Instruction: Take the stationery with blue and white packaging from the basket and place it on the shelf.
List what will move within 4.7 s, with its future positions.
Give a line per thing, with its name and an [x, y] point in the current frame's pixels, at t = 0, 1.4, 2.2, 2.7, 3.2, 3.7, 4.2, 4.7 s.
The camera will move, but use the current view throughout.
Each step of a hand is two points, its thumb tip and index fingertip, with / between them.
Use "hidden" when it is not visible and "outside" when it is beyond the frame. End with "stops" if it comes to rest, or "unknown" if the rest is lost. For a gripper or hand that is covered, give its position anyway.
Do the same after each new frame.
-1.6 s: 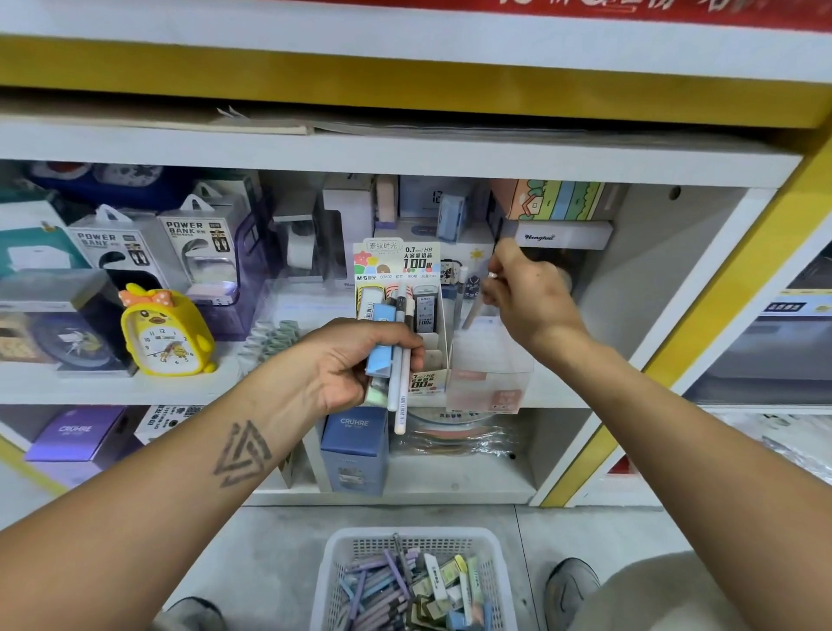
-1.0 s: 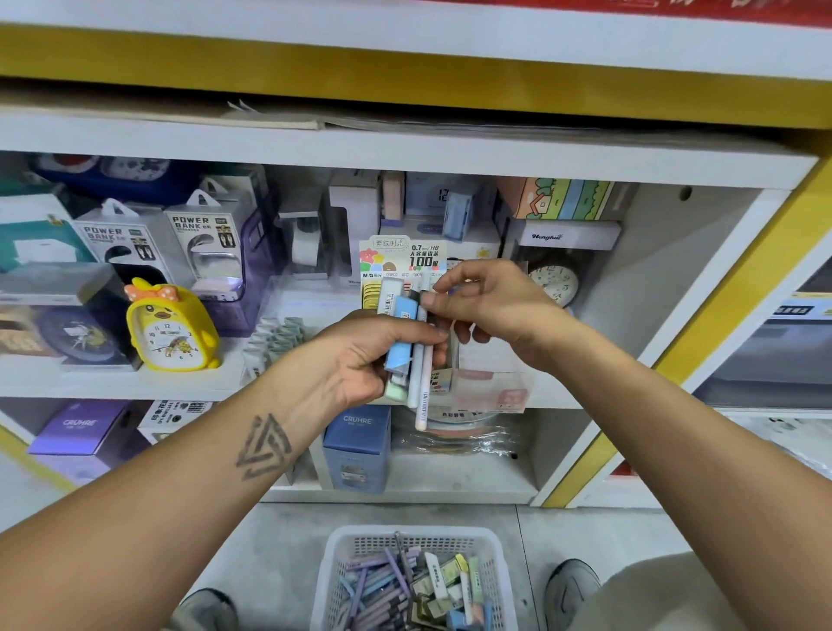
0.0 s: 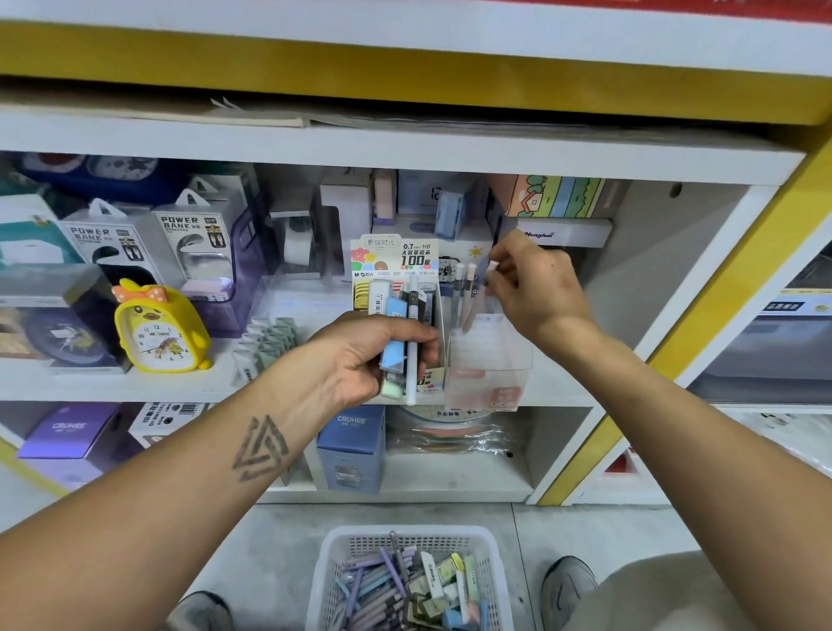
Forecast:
pale blue lead refill tube: [412, 354] [503, 286] [464, 309] hidden hidden hidden hidden hidden
black and white lead case: [421, 315] [416, 338] [414, 338] [421, 332] [429, 311] [436, 303] [422, 307] hidden
green eraser: [393, 386] [391, 388] [390, 388] [399, 385] [399, 363] [352, 357] [362, 353] [373, 347]
blue eraser: [394, 346] [393, 348] [392, 348] [395, 345] [380, 341] [336, 341] [345, 337] [357, 332]
left hand: [436, 344]/[433, 339] [433, 347]/[432, 343] [434, 346]/[432, 341] [442, 334]/[446, 327] [423, 318]/[427, 323] [366, 326]/[372, 328] [378, 323]/[381, 325] [389, 310]/[402, 308]
right hand: [494, 271]/[495, 259] [513, 244]/[523, 231] [480, 286]/[463, 273] [423, 298]/[427, 302] [454, 287]/[449, 279] [442, 274]/[438, 273] [426, 278]/[427, 280] [373, 344]/[365, 310]

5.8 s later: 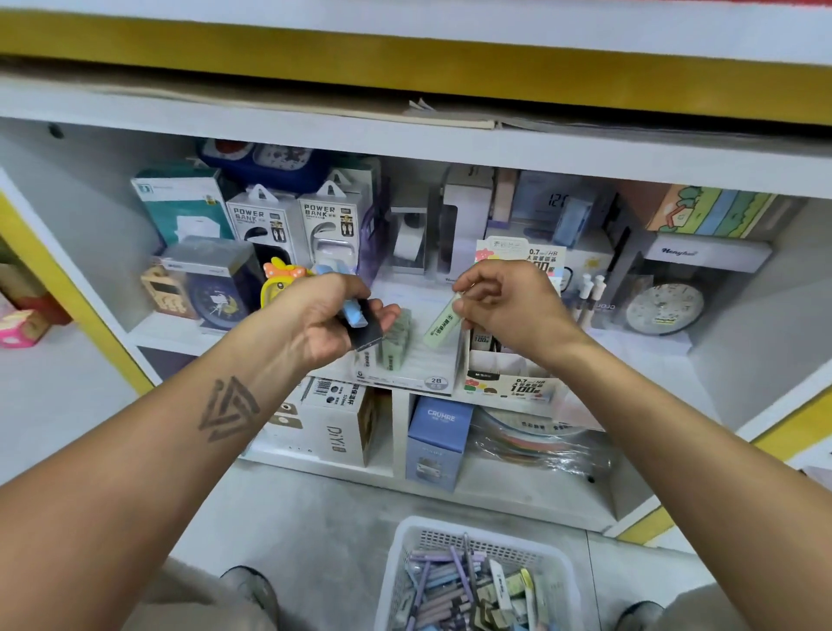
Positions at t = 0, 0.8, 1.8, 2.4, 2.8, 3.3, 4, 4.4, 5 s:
green eraser: [443, 324] [408, 309] hidden hidden hidden hidden hidden hidden hidden
black and white lead case: [364, 328] [352, 340] [370, 326] [515, 321] [558, 318] [547, 316] [535, 317] stops
blue eraser: [352, 310] [339, 329] [343, 333] [407, 340] [440, 342] [456, 330] [481, 315] [461, 281] [436, 326]
white eraser: hidden hidden hidden hidden hidden hidden [456, 317] [400, 295] [340, 287]
blue eraser: hidden hidden hidden hidden hidden hidden [444, 288] [383, 271] [320, 268]
left hand: [372, 303]/[373, 295] [352, 317]/[364, 310] [377, 321]/[387, 312] [444, 329]/[441, 316] [476, 323]/[471, 327] [499, 304]/[490, 320] [481, 317]/[492, 317] [420, 294]/[421, 293] [358, 294]/[359, 292]
right hand: [459, 305]/[457, 296] [424, 293]/[421, 286] [393, 282]/[385, 278] [528, 274]/[536, 275] [561, 284]/[560, 282] [558, 292]/[555, 284] [491, 294]/[493, 287] [462, 262]/[454, 268] [422, 340]/[427, 336]

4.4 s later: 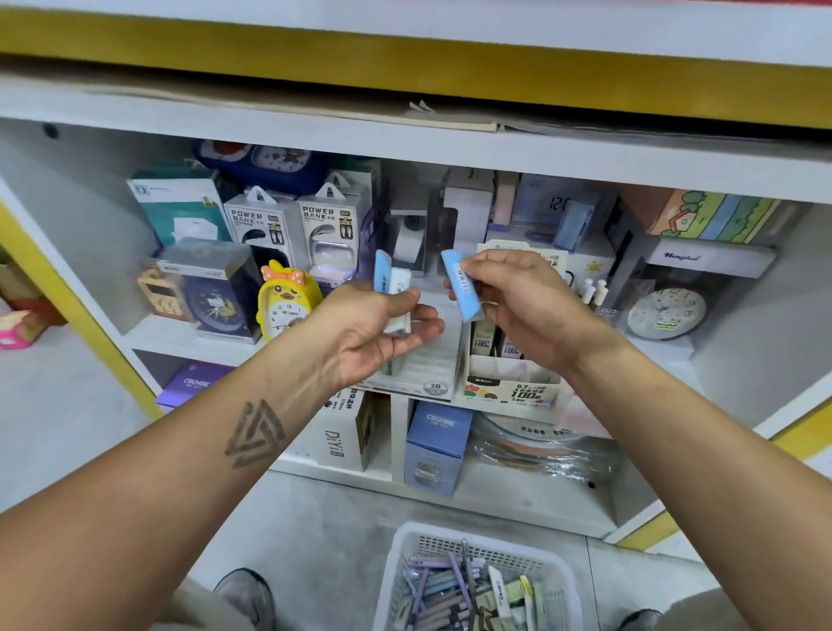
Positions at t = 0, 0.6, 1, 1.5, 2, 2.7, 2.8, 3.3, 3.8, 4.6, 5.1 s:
blue eraser: [462, 285] [437, 330] [423, 357] [415, 362] stops
white eraser: [399, 299] [339, 290] [344, 308] [358, 315] [406, 330] [407, 322] [407, 325] [388, 281] [381, 300] hidden hidden
white eraser: hidden hidden hidden hidden [388, 299] [358, 285] [357, 281] [326, 304] [328, 313] [373, 298] [397, 294]
blue eraser: [382, 275] [319, 272] [324, 277] [337, 280] [369, 288] [342, 270] [341, 268] [298, 267] [303, 272] [335, 273] [335, 265]
left hand: [420, 299]/[420, 297] [357, 298]/[358, 296] [359, 305]/[360, 302] [371, 307]/[382, 311] [400, 329]/[411, 320] [384, 313]/[374, 297] [381, 304]/[374, 292] [335, 296]/[345, 290] [333, 306]/[341, 294] [355, 307]/[370, 302] [358, 296]/[364, 290]
right hand: [463, 266]/[454, 273] [421, 345]/[427, 341] [437, 348]/[415, 349] [416, 350]/[412, 348] [413, 317]/[413, 308] [403, 332]/[407, 307] [398, 324]/[394, 290] [408, 267]/[398, 258] [383, 297]/[387, 293] [392, 287]/[392, 277] [393, 296]/[388, 261]

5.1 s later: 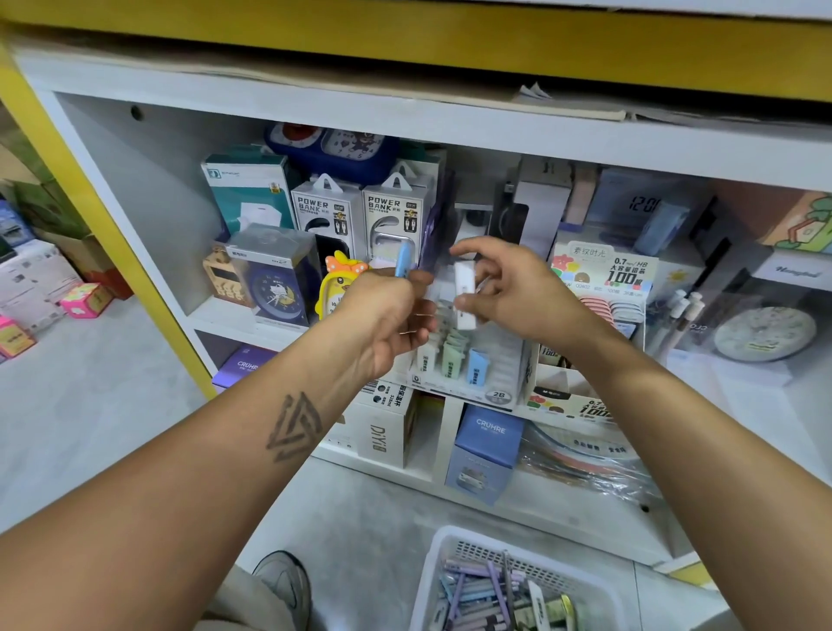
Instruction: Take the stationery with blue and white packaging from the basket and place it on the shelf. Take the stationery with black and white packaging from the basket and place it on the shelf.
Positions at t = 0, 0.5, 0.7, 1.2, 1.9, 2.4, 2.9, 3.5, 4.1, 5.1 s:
white eraser: [465, 294] [444, 288] [444, 294] [441, 295] hidden hidden hidden hidden hidden hidden
blue eraser: [404, 260] [410, 278] [410, 284] [412, 292] [478, 293] [509, 320] [484, 348] [481, 345] stops
clear eraser display tray: [471, 356] [471, 356] [471, 356] [471, 356] [471, 356] [471, 356] [472, 364] [470, 350] [457, 330] [457, 330]
cardboard lead refill display box: [589, 334] [589, 334] [589, 334] [589, 334] [589, 334] [589, 334] [589, 334] [589, 334] [590, 345] [615, 350]
left hand: [425, 294]/[432, 288] [430, 300]/[427, 305] [434, 300]/[425, 304] [428, 310]/[426, 308] [450, 302]/[469, 304] [451, 378]/[469, 313] [446, 395]/[470, 322] [438, 373]/[466, 310] [520, 412]/[576, 353] [493, 627]/[495, 594]
right hand: [461, 296]/[458, 258] [454, 285]/[454, 274] [450, 291]/[455, 285] [459, 294]/[444, 290] [500, 290]/[501, 282] [522, 307]/[513, 300] [496, 345]/[493, 345] [508, 396]/[486, 346] [625, 402]/[624, 358] outside/[555, 622]

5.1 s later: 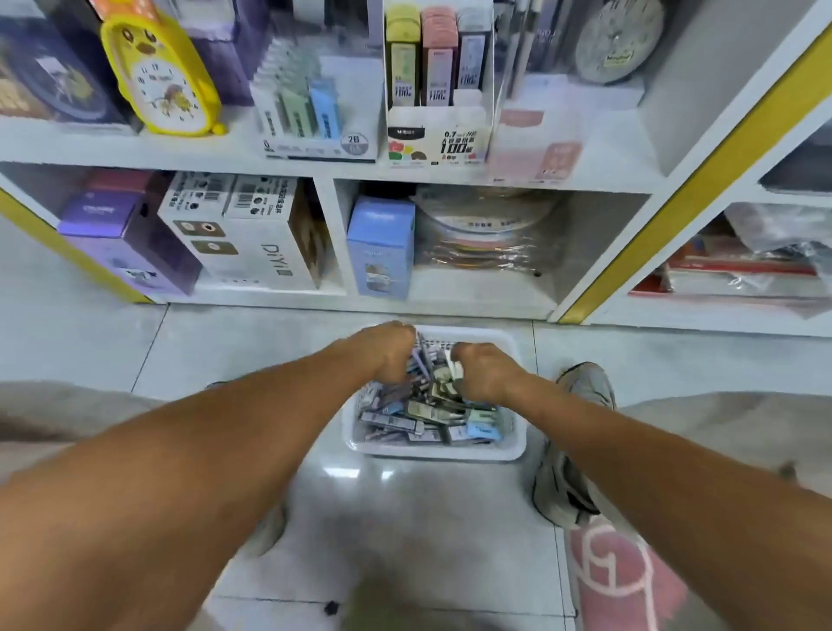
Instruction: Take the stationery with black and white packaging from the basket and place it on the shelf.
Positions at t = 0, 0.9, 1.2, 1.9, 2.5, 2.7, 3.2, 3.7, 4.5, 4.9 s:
black and white lead case: hidden hidden hidden [443, 388] [452, 259] [450, 201] [504, 14] [475, 61] stops
white eraser: hidden hidden hidden hidden [465, 222] [452, 141] outside outside outside outside
bunch of lead refill cases: hidden hidden hidden [434, 363] [415, 213] [387, 136] [347, 1] outside [385, 0] outside
yellow lead case: hidden hidden hidden hidden hidden [424, 146] outside outside [423, 3] outside
left hand: [401, 370]/[403, 350] [460, 425]/[465, 381] [464, 437]/[463, 390] [425, 398]/[427, 383] [419, 269]/[429, 253] [399, 206]/[414, 182] [380, 72]/[377, 65] [407, 55]/[399, 46] [410, 62]/[403, 57] [330, 15]/[324, 16]
right hand: [462, 380]/[457, 360] [511, 398]/[499, 384] [512, 391]/[496, 378] [470, 355]/[462, 356] [480, 250]/[467, 201] [483, 182]/[453, 116] outside [482, 24]/[469, 13] outside outside

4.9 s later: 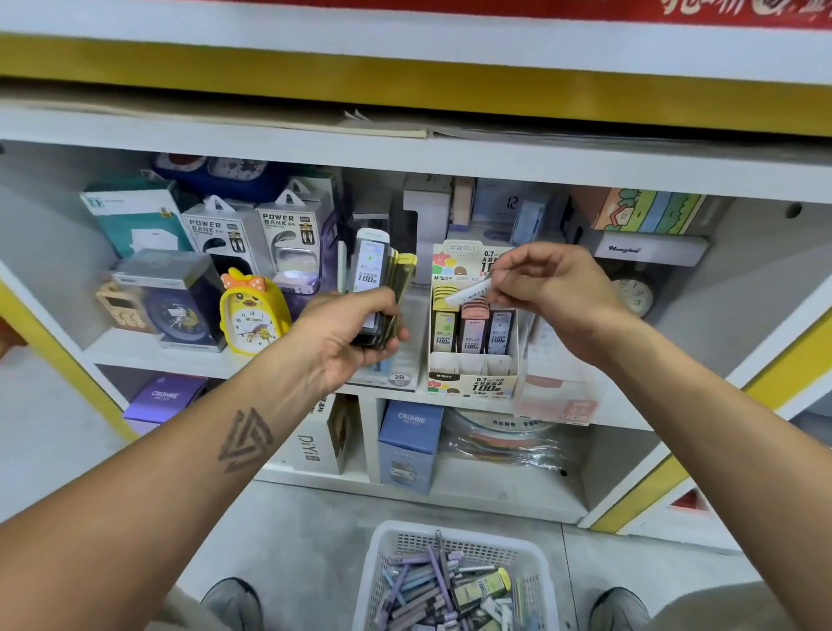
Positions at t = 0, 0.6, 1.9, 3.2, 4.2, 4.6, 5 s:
white eraser: [469, 293] [386, 271] hidden hidden hidden hidden hidden
bunch of lead refill cases: [370, 281] [274, 285] [385, 288] [393, 288] [368, 286] [391, 292] [400, 298]
yellow lead case: [400, 282] [304, 288] [420, 305] [446, 323] hidden hidden hidden
yellow lead case: hidden hidden hidden [422, 298] [455, 314] [445, 328] [447, 336]
yellow lead case: hidden hidden hidden hidden [392, 299] [418, 313] [431, 319]
left hand: [395, 314]/[389, 310] [302, 317]/[297, 306] [410, 329]/[408, 318] [421, 325]/[419, 319] [397, 320]/[390, 315] [419, 327]/[413, 326] [426, 333]/[426, 327]
right hand: [494, 281]/[491, 276] [400, 262]/[390, 246] [429, 286]/[429, 271] [454, 307]/[457, 310] [466, 291]/[467, 283] [464, 309]/[454, 311] [452, 301]/[442, 271]

